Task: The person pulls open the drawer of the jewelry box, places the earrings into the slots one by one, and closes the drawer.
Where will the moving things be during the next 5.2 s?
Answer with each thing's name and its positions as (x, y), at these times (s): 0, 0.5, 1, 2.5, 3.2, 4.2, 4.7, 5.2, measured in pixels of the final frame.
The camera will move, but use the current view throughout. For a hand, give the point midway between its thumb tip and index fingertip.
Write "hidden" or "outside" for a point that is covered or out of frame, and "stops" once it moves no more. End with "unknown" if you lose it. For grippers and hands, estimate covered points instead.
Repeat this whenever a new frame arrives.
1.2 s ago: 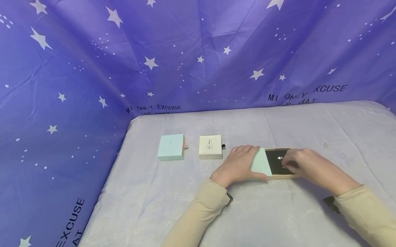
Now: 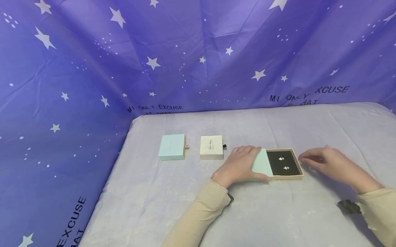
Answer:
mint green jewelry box: (266, 164) (266, 164) (266, 164) (265, 164) (262, 164) (260, 164) stops
right hand: (308, 161) (304, 162) (304, 163) (301, 165) (291, 163) (279, 166) (276, 166) (274, 159)

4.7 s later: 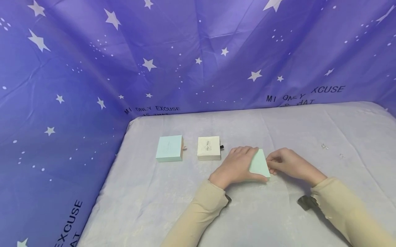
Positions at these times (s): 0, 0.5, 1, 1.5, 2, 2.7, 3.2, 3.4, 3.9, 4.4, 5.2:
mint green jewelry box: (256, 165) (255, 164) (255, 164) (253, 164) (254, 160) (259, 146) stops
left hand: (269, 164) (268, 164) (265, 165) (254, 168) (255, 162) (259, 146) (259, 147) (260, 147) (250, 144) (231, 146) (213, 149)
right hand: (273, 167) (271, 159) (269, 158) (265, 165) (266, 161) (271, 147) (272, 147) (270, 146) (259, 142) (241, 146) (223, 148)

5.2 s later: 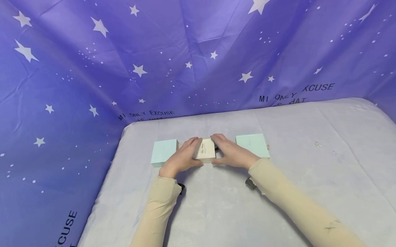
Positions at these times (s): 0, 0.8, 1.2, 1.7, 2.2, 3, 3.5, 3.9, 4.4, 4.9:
cream jewelry box: (204, 150) (205, 151) (208, 156) (219, 170) (227, 180) (225, 181) (226, 181) (227, 181) stops
left hand: (207, 151) (207, 151) (210, 157) (221, 171) (229, 183) (228, 187) stops
right hand: (217, 150) (215, 151) (220, 155) (231, 169) (239, 179) (240, 175) (248, 173) (246, 182) (247, 182) (250, 183)

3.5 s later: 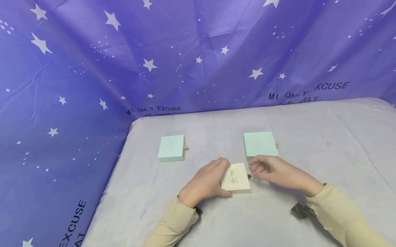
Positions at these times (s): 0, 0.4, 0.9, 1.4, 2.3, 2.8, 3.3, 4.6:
cream jewelry box: (236, 178) (236, 178) (235, 179) (236, 179) (240, 179) (243, 178) stops
right hand: (256, 172) (254, 181) (255, 181) (258, 181) (269, 181) (274, 182) (277, 182) (282, 173)

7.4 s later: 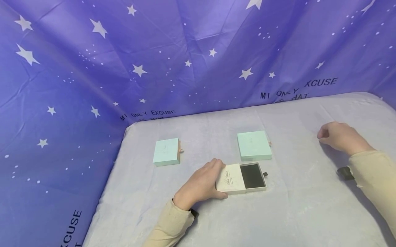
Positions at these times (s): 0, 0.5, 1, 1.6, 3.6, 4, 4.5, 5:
small sparkly earring: hidden hidden (317, 137) (315, 139) (288, 146) (275, 154) (264, 162) (256, 168)

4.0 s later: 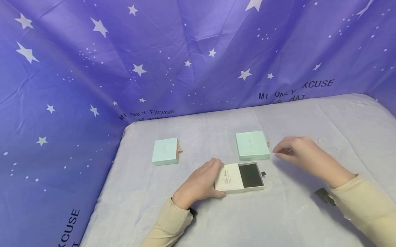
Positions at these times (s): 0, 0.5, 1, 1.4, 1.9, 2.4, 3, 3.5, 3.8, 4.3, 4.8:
small sparkly earring: (273, 153) (262, 161) (255, 168) hidden hidden hidden hidden hidden hidden hidden (248, 172)
right hand: (281, 155) (269, 164) (261, 170) (260, 173) (258, 175) (261, 176) (260, 176) (255, 172) (253, 172) (251, 174) (258, 163)

